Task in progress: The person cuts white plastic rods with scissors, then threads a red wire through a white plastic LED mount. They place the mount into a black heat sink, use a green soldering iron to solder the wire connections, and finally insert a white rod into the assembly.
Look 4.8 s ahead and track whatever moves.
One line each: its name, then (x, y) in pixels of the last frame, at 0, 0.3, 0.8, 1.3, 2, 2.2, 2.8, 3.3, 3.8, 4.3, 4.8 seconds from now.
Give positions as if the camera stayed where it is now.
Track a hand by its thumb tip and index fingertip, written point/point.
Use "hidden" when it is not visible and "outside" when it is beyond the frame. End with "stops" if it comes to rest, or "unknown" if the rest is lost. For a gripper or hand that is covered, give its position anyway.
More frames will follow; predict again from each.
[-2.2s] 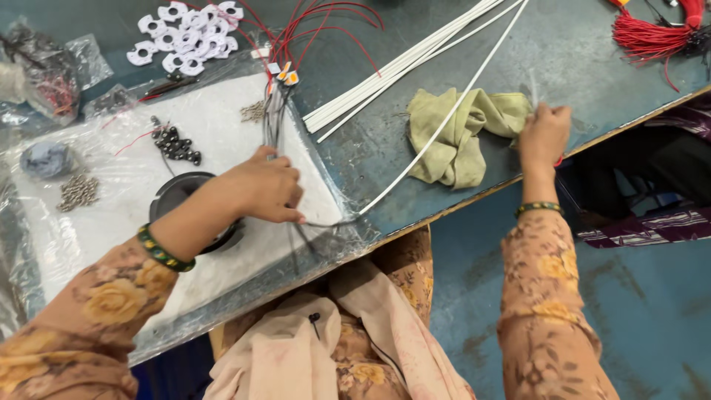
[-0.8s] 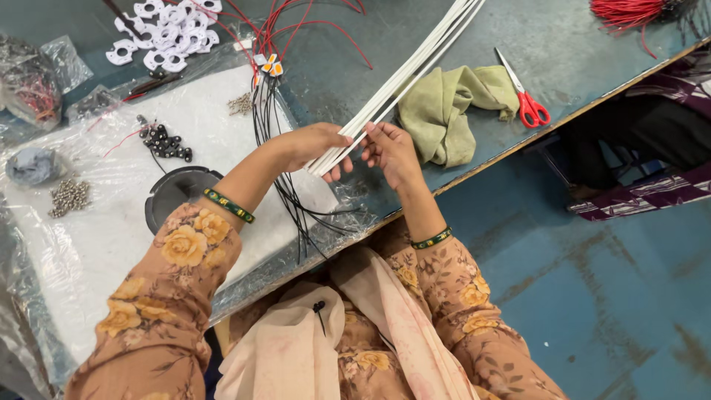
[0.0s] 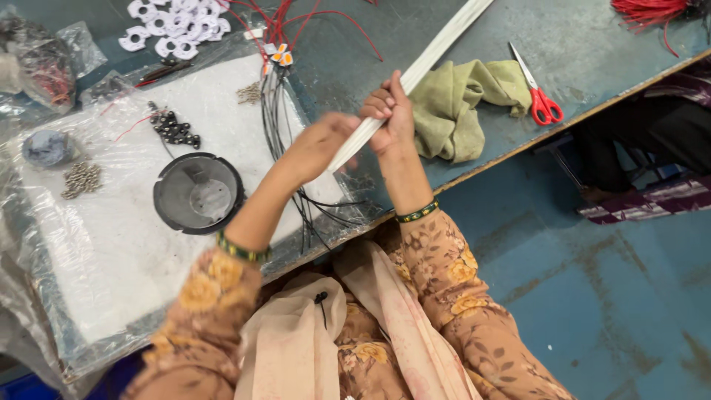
red-handled scissors: (534, 91) (534, 91) (534, 91) (534, 91) (534, 91) (534, 91) (535, 90) (541, 97) (441, 141) (394, 107) (394, 105)
bundle of white rods: (411, 78) (398, 78) (409, 64) (409, 70) (415, 60) (425, 49) (396, 67) stops
white plastic rod: hidden hidden hidden hidden (421, 81) (410, 90) (384, 104) (392, 85) (422, 67) (406, 65) (399, 64)
left hand: (346, 126)/(350, 123) (268, 116)/(239, 80) (334, 135)/(330, 148) (340, 144)/(345, 153) (343, 109)/(346, 113) (385, 91)/(385, 105) (397, 83)/(400, 91) (378, 82)/(379, 85) (392, 70)/(393, 78) (381, 65)/(383, 76) (358, 63)/(358, 76)
right hand: (403, 69)/(391, 84) (386, 76)/(376, 96) (391, 80)/(361, 76) (393, 88)/(365, 89) (367, 112)/(365, 105) (356, 125)/(370, 101) (536, 101)/(544, 95) (546, 124)/(553, 112) (467, 158)/(423, 152) (411, 122)/(388, 126) (417, 121)/(391, 123)

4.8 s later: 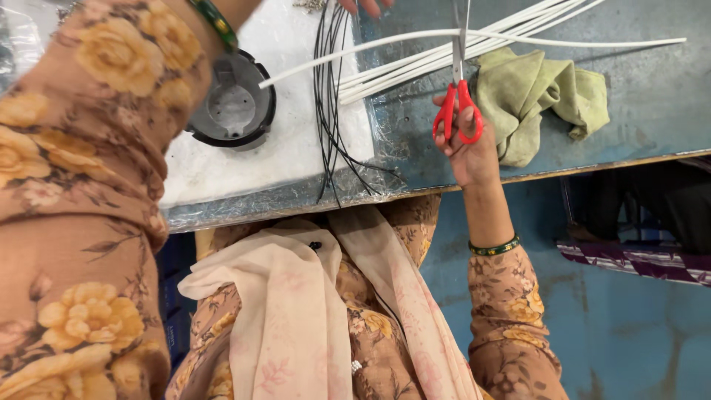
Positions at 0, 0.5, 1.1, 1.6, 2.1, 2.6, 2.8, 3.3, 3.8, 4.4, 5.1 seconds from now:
red-handled scissors: (459, 81) (457, 87) (461, 83) (464, 86) (471, 85) (584, 121) (578, 101) (573, 96) stops
bundle of white rods: (444, 56) (444, 56) (444, 56) (444, 56) (444, 56) (444, 56) (444, 56) (444, 56) (444, 56) (497, 43) (489, 31)
white plastic rod: (472, 33) (477, 38) (478, 50) (466, 47) (393, 25) (401, 10) (420, 41) (431, 81) (464, 94) (452, 100) (447, 104)
left hand: (434, 15)/(425, 31) (458, 36)/(444, 41) (455, 51)/(451, 53) (450, 48)/(453, 50) outside outside outside (506, 6)/outside (405, 47)/(392, 23) (386, 87)/(376, 67) (393, 54)/(378, 54)
right hand: (477, 109)/(442, 99) (464, 112)/(437, 106) (480, 109)/(437, 99) (476, 114)/(441, 106) (457, 115)/(456, 101) (566, 143)/(586, 133) (574, 116)/(588, 101) (423, 100)/(406, 93) (462, 109)/(455, 107) (445, 109)/(441, 108) (442, 108)/(438, 109)

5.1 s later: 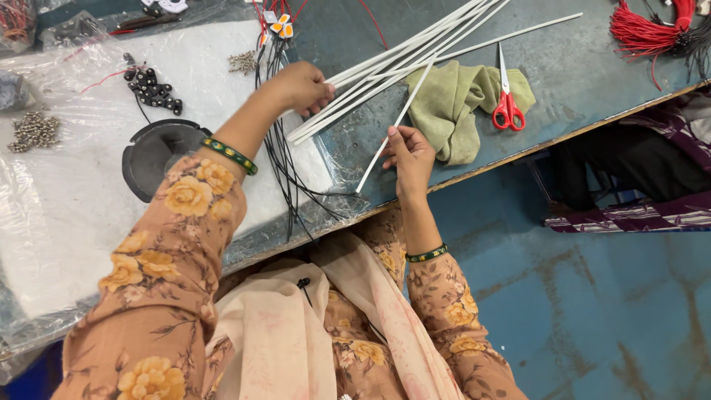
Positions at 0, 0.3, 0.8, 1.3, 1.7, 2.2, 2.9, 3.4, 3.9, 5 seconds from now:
white plastic rod: (397, 123) (395, 124) (407, 124) (411, 119) (404, 117) (401, 119) (395, 122) (388, 122) (376, 114) (376, 114)
white plastic rod piece: (483, 44) (483, 44) (489, 33) (421, 13) stops
LED chip with red and black wires: hidden hidden hidden hidden hidden (262, 33) (256, 28) (265, 37) outside (270, 228)
left hand: (339, 92)/(327, 95) (353, 108)/(339, 74) (389, 56)/(385, 54) (355, 47)/(347, 37) (278, 19)/(271, 16) (273, 45)/(262, 37) (262, 23)/(251, 34) (269, 50)/(256, 61) outside (185, 275)/(211, 275)
right hand: (393, 128)/(390, 129) (393, 128)/(391, 130) (404, 133)/(397, 129) (407, 131)/(398, 125) (400, 129)/(395, 126) (396, 130)/(393, 131) (394, 128)/(393, 121) (387, 130)/(388, 121) (385, 128)/(407, 108) (282, 217)/(281, 215)

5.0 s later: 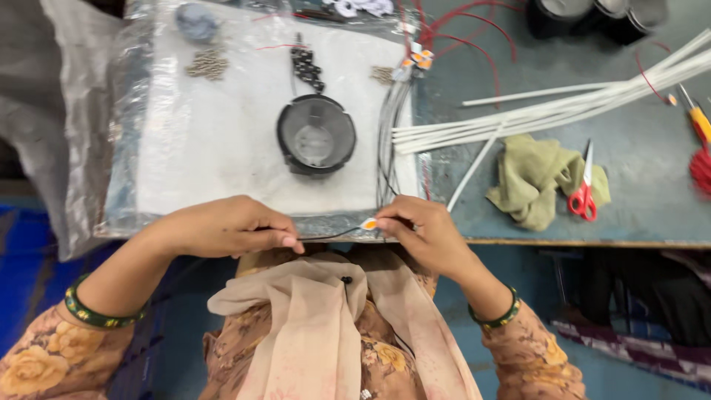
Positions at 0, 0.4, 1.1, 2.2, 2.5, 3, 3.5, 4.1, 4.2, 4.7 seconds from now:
LED chip with red and black wires: (370, 224) (366, 238) (342, 232) (334, 206) (341, 212) (377, 219) (380, 238) (376, 223) (377, 221) (367, 215)
white plastic LED mount: hidden hidden hidden outside (331, 127) (370, 206) (373, 239) (375, 217) (376, 217) (369, 211)
left hand: (290, 235)/(301, 245) (280, 255)/(284, 261) (273, 51)/(274, 51) outside (324, 126)/(326, 116) (360, 207)/(367, 198) (365, 221)/(381, 221) (367, 226)/(378, 198) (366, 225)/(378, 202) (360, 216)/(369, 195)
right hand: (382, 219)/(381, 217) (376, 224)/(375, 234) (354, 231)/(355, 226) (342, 204)/(346, 202) (351, 209)/(353, 208) (390, 218)/(390, 224) (399, 235)/(394, 231) (398, 229)/(382, 221) (397, 226)/(381, 219) (379, 222)/(384, 209)

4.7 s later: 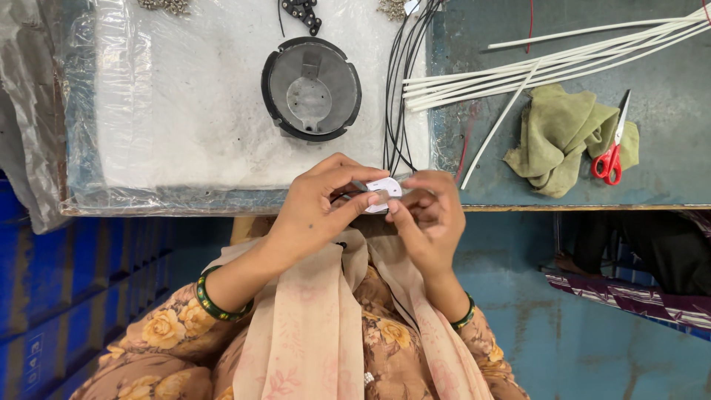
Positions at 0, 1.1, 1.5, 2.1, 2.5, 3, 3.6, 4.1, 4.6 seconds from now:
LED chip with red and black wires: (380, 197) (364, 190) (220, 115) (155, 58) (153, 53) stops
white plastic LED mount: (382, 192) (365, 188) (222, 113) (155, 55) (151, 50) stops
left hand: (373, 199)/(383, 174) (348, 190)/(358, 175) (207, 115)/(215, 101) (147, 60)/(138, 41) (145, 56)/(137, 35) (143, 54)/(135, 33) unknown
right hand: (393, 203)/(399, 189) (371, 190)/(368, 188) (330, 86)/(333, 72) outside outside outside outside outside outside

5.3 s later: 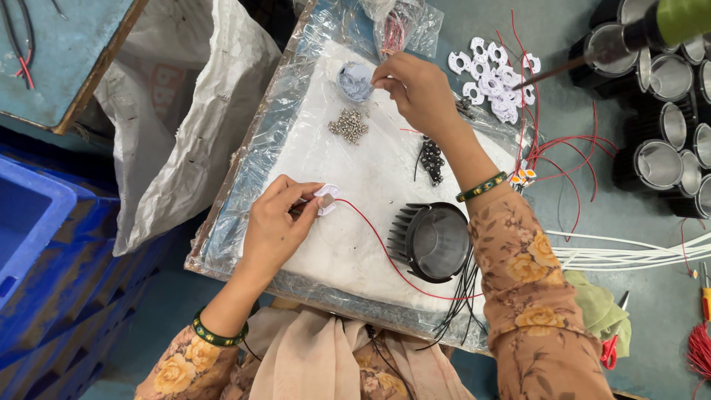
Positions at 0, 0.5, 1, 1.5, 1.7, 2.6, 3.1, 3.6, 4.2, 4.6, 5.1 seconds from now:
LED chip with red and black wires: (325, 200) (326, 199) (326, 199) (324, 198) (328, 200) (412, 280) (412, 286) (392, 265) (343, 220) stops
white plastic LED mount: (327, 198) (326, 197) (326, 197) (326, 196) (328, 199) (412, 279) (412, 286) (392, 265) (343, 220) stops
thin paste applicator stick: (372, 82) (373, 82) (380, 79) (380, 88) (409, 75) (439, 297) (438, 300) (432, 254) (370, 78) (373, 83) (375, 83)
left hand: (320, 201)/(321, 184) (320, 201)/(322, 184) (319, 200)/(322, 183) (318, 201)/(318, 184) (321, 200)/(323, 187) (403, 275)/(410, 258) (403, 281)/(412, 266) (380, 259)/(386, 247) (333, 218)/(341, 207) stops
right hand: (380, 82)/(378, 80) (387, 77)/(381, 75) (389, 65)/(391, 67) (393, 70)/(392, 70) (428, 67)/(426, 63) (456, 300)/(456, 303) (457, 308)/(452, 302) (464, 259)/(461, 254) (390, 74)/(386, 71) stops

